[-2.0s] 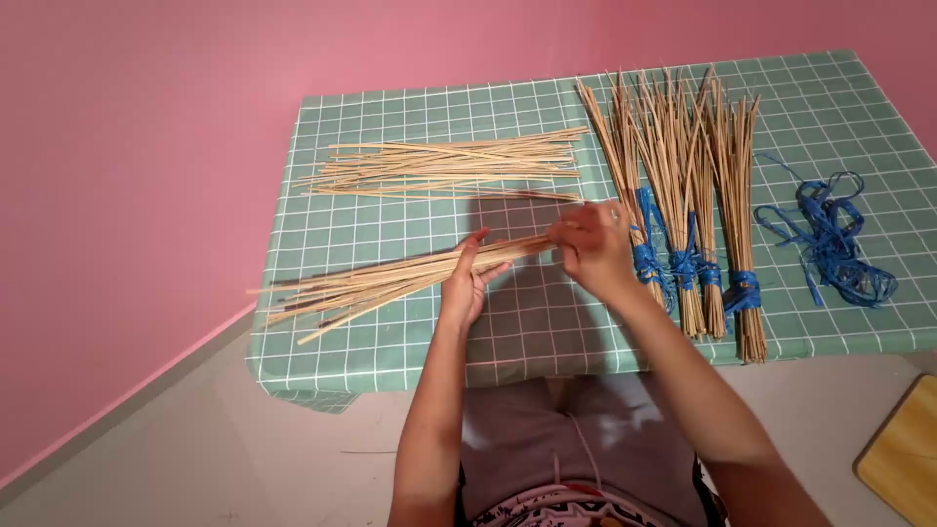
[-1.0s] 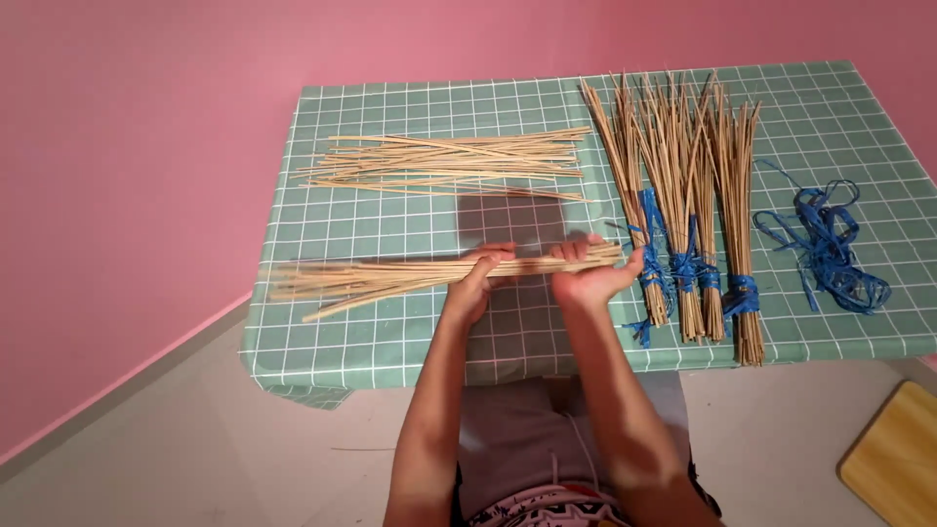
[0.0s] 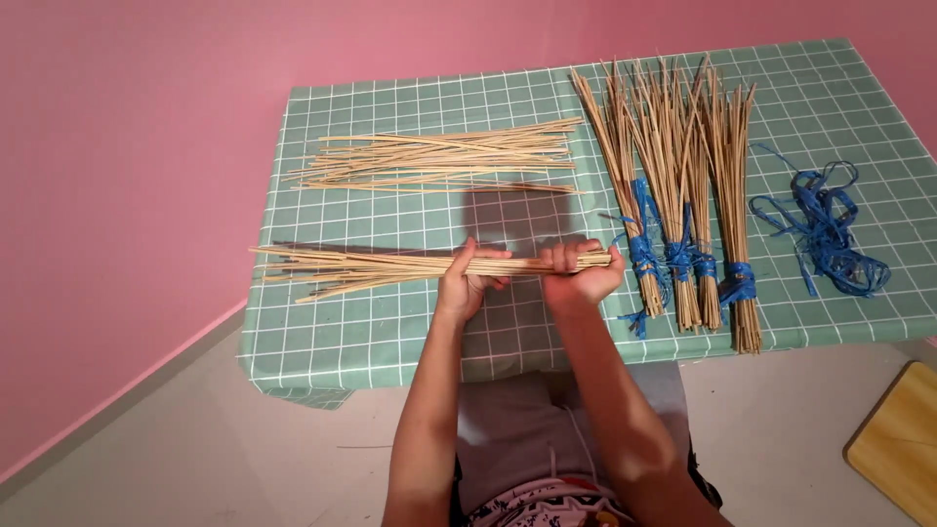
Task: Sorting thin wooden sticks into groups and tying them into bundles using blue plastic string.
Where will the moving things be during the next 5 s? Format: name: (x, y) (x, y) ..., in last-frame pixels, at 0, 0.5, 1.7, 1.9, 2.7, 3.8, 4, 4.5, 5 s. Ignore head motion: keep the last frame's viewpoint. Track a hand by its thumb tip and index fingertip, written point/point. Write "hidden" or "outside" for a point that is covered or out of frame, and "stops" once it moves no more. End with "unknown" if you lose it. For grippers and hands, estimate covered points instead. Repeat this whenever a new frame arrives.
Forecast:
pair of thin wooden sticks: (451, 186) (451, 186) (451, 186) (451, 186) (451, 186) (434, 190) (429, 227) hidden hidden
left hand: (466, 240)/(502, 258) (462, 241)/(488, 275) (469, 244)/(491, 265) (480, 249)/(489, 275) (476, 243)/(481, 271) (467, 235)/(489, 232) stops
right hand: (618, 246)/(592, 253) (613, 248)/(588, 257) (621, 249)/(587, 259) (621, 247)/(590, 256) (586, 191)/(578, 179) (592, 215)/(586, 207) (584, 238)/(578, 227) (590, 213)/(585, 207) (571, 255)/(578, 243)

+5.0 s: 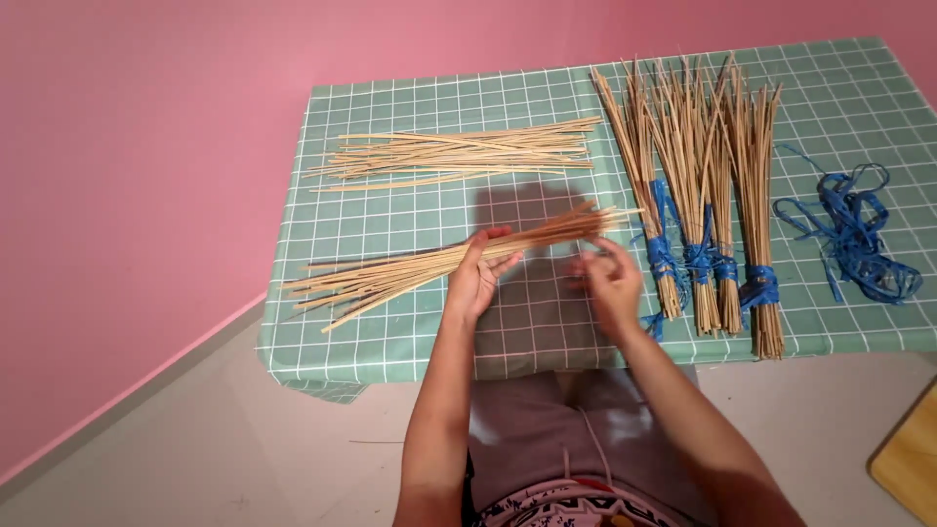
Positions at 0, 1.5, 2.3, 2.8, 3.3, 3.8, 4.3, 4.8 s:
bunch of thin wooden sticks: (455, 258) (467, 263) (473, 263) (464, 261) (455, 262) stops
left hand: (482, 232)/(496, 228) (501, 246)/(518, 246) (494, 245)/(514, 247) (495, 245)/(514, 252) (473, 237)/(510, 256) (472, 234)/(505, 255) (484, 235)/(503, 261) (478, 234)/(500, 223)
right hand: (586, 254)/(594, 241) (700, 243)/(625, 245) (698, 245)/(631, 230) (657, 238)/(628, 234) (644, 239)/(621, 237) (643, 231)/(614, 235) (628, 226)/(608, 237) (620, 219)/(601, 227)

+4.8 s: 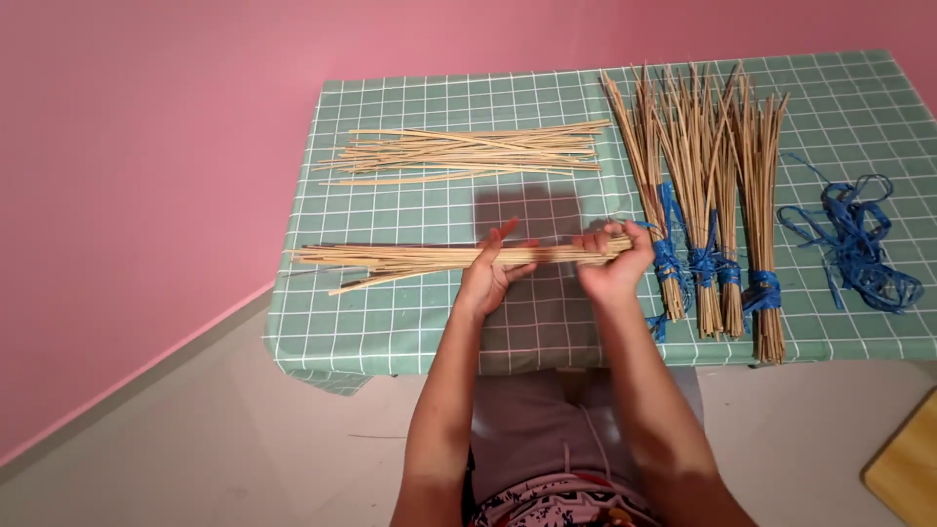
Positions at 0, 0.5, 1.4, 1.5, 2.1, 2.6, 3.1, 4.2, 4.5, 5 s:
thin wooden stick: hidden hidden hidden hidden (471, 166) (496, 167) hidden hidden hidden hidden
left hand: (492, 230)/(514, 220) (491, 227)/(512, 219) (490, 228)/(512, 222) (490, 227)/(513, 221) (489, 227)/(513, 219) (485, 229)/(509, 214) (486, 229)/(502, 214) (505, 240)/(526, 244) (502, 240)/(524, 246) (490, 236)/(508, 239)
right hand: (635, 219)/(616, 226) (663, 196)/(653, 187) (571, 188)/(567, 181) (573, 188)/(569, 184) (576, 187)/(574, 188) (648, 199)/(631, 197) (644, 231)/(632, 223) (671, 237)/(619, 228) (660, 239)/(619, 228) (661, 219)/(641, 213)

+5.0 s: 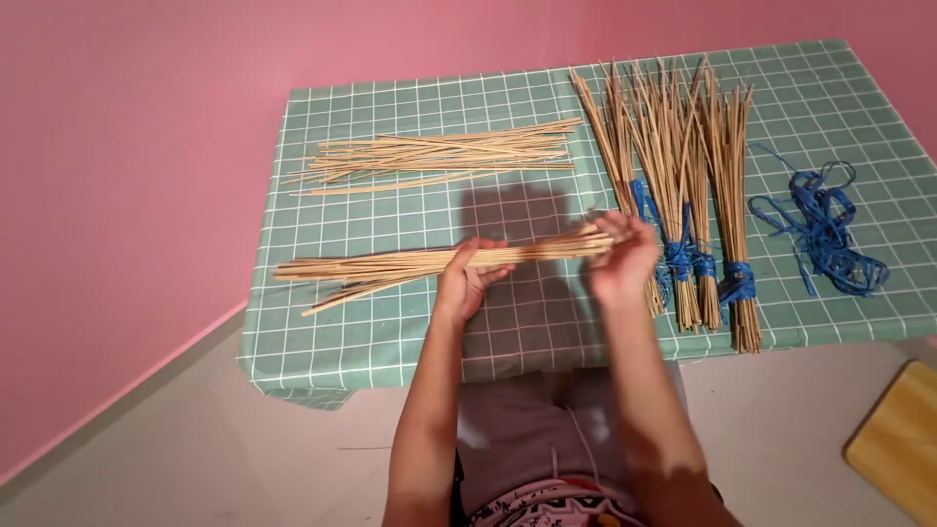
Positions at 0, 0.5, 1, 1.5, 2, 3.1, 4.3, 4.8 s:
thin wooden stick: hidden (454, 167) (458, 171) (455, 174) (530, 158) hidden hidden hidden
left hand: (471, 239)/(489, 242) (474, 241)/(491, 248) (474, 237)/(490, 247) (475, 237)/(489, 247) (475, 241)/(492, 226) (473, 237)/(482, 225) (489, 253)/(506, 253) (479, 246)/(483, 244)
right hand: (639, 214)/(619, 209) (577, 175)/(570, 171) (579, 181)/(573, 184) (573, 187)/(570, 187) (618, 144)/(623, 139) (633, 224)/(639, 210) (665, 227)/(606, 231) (669, 227)/(607, 203)

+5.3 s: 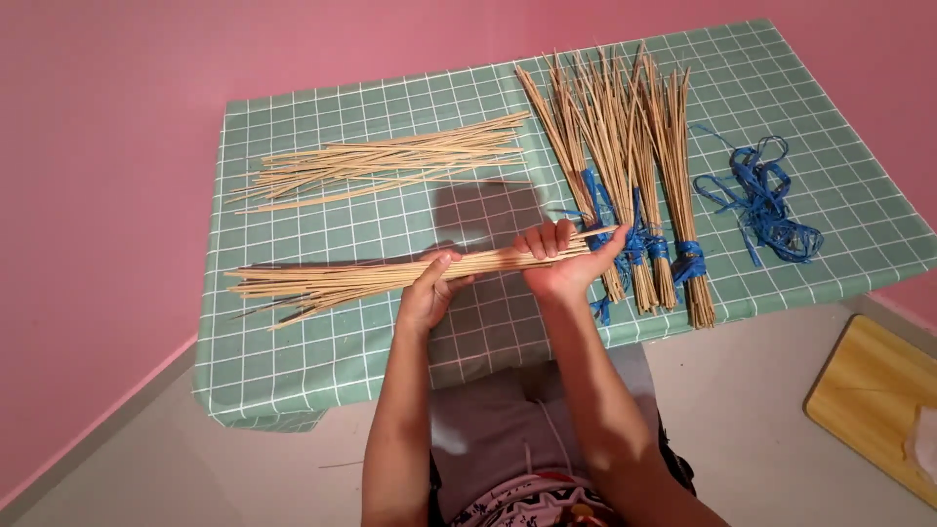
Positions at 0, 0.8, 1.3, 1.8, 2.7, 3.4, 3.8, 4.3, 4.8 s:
bunch of thin wooden sticks: (416, 272) (413, 271) (404, 274) (410, 272) (395, 275) (404, 275) (388, 285) (340, 299) (304, 320)
blue plastic string: hidden hidden hidden hidden (752, 151) (584, 245) (577, 230) (502, 194) (503, 215)
left hand: (445, 257)/(453, 256) (443, 256)/(446, 253) (440, 253)/(449, 258) (427, 248)/(440, 256) (430, 252)/(445, 265) (486, 261)/(502, 275) (463, 269)/(483, 282) (373, 270)/(397, 279) (337, 286)/(361, 294)
right hand: (631, 225)/(574, 250) (591, 229)/(569, 249) (594, 232)/(570, 258) (596, 207)/(578, 203) (768, 146)/(770, 141) (555, 203)/(544, 207) (550, 183)/(533, 188) (582, 225)/(584, 195) (615, 195)/(619, 187)

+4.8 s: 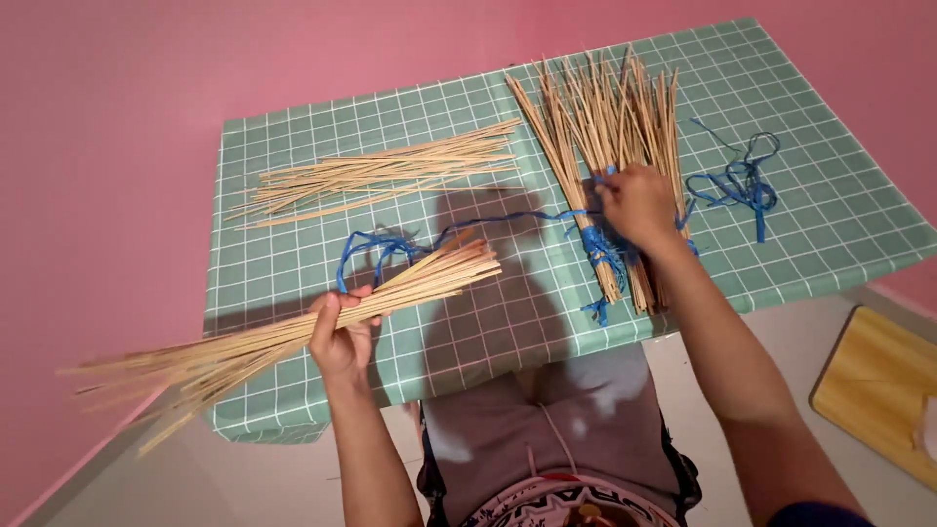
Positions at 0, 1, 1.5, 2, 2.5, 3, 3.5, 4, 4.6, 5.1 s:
bunch of thin wooden sticks: (296, 334) (297, 332) (313, 323) (385, 294) (426, 275) (419, 276) (427, 279) (442, 282) (449, 264) (467, 284)
blue plastic string: (490, 220) (476, 214) (482, 200) (494, 220) (495, 299) (483, 303) (428, 295) (517, 319) (540, 306) (537, 302)
left hand: (327, 298)/(352, 305) (365, 287)/(387, 298) (342, 287)/(366, 294) (410, 265)/(436, 271) (424, 252)/(452, 257) (419, 248)/(450, 255) (437, 259)/(453, 251) (462, 253)/(482, 263) (474, 234)/(492, 248) (537, 260)/(533, 256)
right hand: (602, 194)/(606, 186) (529, 225)/(529, 220) (534, 219)/(540, 197) (521, 214)/(521, 184) (524, 270)/(519, 274) (520, 209)/(511, 208) (510, 295)/(509, 288) (548, 261)/(527, 257) (528, 292)/(530, 254) (546, 273)/(534, 238)

